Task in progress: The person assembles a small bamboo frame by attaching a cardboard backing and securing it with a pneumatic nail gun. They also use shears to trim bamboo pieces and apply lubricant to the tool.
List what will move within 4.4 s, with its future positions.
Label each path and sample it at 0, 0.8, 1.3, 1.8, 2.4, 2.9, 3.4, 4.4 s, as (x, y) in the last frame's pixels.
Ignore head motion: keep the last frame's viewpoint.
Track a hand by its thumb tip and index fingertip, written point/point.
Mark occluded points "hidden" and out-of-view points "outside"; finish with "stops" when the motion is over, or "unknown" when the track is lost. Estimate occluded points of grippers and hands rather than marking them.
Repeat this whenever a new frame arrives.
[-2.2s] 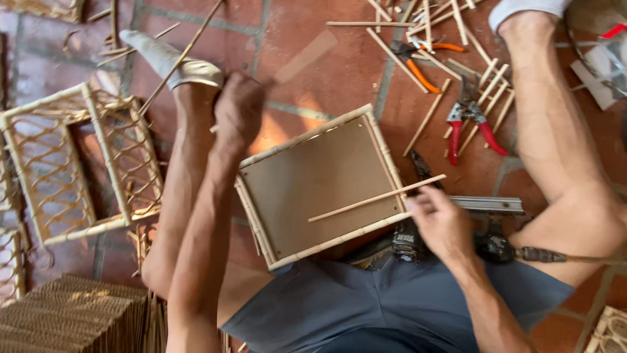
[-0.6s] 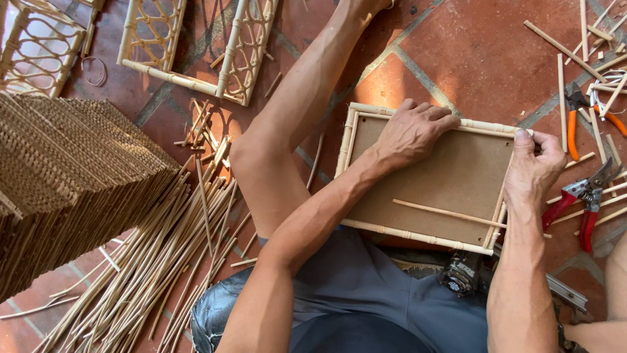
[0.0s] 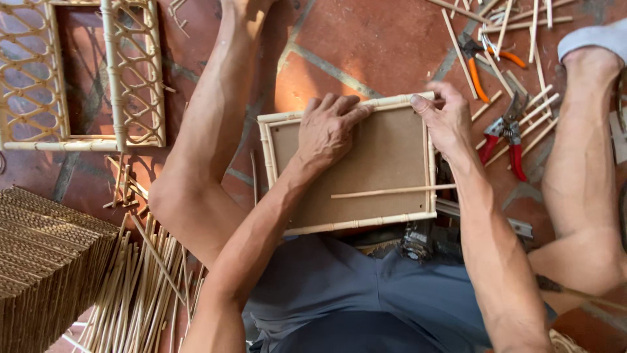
bamboo frame with cardboard backing: (350, 165) (350, 165) (350, 164) (350, 165) (351, 165) (354, 165) (358, 163) (367, 156)
black pneumatic nail gun: (446, 240) (509, 276) (414, 178) (447, 162) (426, 161) (408, 161) (374, 170) (324, 171)
thin bamboo trim strip: (370, 108) (371, 110) (372, 109) (375, 109) (371, 110) (364, 111) (349, 112) (354, 104)
left hand: (352, 121)/(371, 107) (351, 123)/(373, 107) (357, 128)/(378, 106) (356, 124)/(383, 103) (355, 122)/(376, 103) (358, 116)/(358, 103) (296, 113)/(288, 112) (285, 109)/(292, 109)
right hand: (418, 99)/(426, 92) (517, 290)/(506, 243) (428, 199)/(425, 167) (458, 170)/(458, 158) (440, 171)/(440, 157) (422, 171)/(420, 163) (395, 175)/(386, 161) (343, 172)/(339, 170)

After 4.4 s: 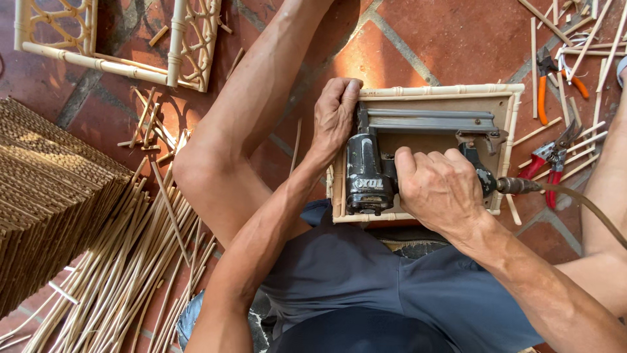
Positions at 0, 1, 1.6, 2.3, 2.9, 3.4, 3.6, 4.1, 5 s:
black pneumatic nail gun: (394, 162) (440, 189) (453, 183) (384, 153) (347, 143) (397, 148) (420, 159) (453, 152) (448, 151)
strip of metal nails: hidden hidden hidden outside outside outside outside (583, 210) (409, 162)
left hand: (355, 84)/(357, 85) (394, 193)/(397, 203) (406, 207)/(409, 204) (357, 196)/(362, 177) (324, 193)/(327, 173) (372, 191)/(376, 174) (392, 205)/(396, 181) (404, 214)/(410, 172) (400, 180)/(403, 164)
right hand: (414, 167)/(411, 164) (441, 230)/(466, 205) (427, 298)/(418, 268) outside (626, 193)/outside outside outside (410, 176)/(413, 164) (415, 172)/(419, 151)

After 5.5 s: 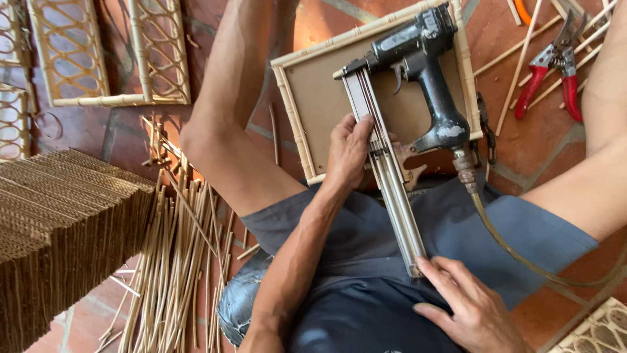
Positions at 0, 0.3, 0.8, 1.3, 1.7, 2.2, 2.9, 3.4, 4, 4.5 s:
bamboo frame with cardboard backing: (375, 93) (375, 93) (375, 93) (375, 93) (379, 93) (379, 92) (381, 93) (388, 93) stops
black pneumatic nail gun: (411, 93) (411, 91) (407, 83) (473, 125) (594, 125) (419, 88) (400, 86) (366, 100) (343, 96) (507, 210)
left hand: (367, 116)/(375, 119) (369, 112)/(378, 117) (358, 114)/(379, 127) (420, 164)/(426, 154) (326, 66)/(325, 40) (320, 64)/(340, 44) (323, 63)/(336, 42) (299, 58)/(296, 58) (295, 60)/(297, 61) (330, 57)/(318, 44)
right hand: (417, 303)/(421, 255) (410, 275)/(413, 240) (386, 199)/(396, 136) (526, 146)/(489, 128) (555, 173)/(564, 128) (442, 92)/(425, 70) (426, 89)/(400, 64) (382, 105)/(364, 85) (355, 99)/(339, 79) (495, 236)/(496, 213)

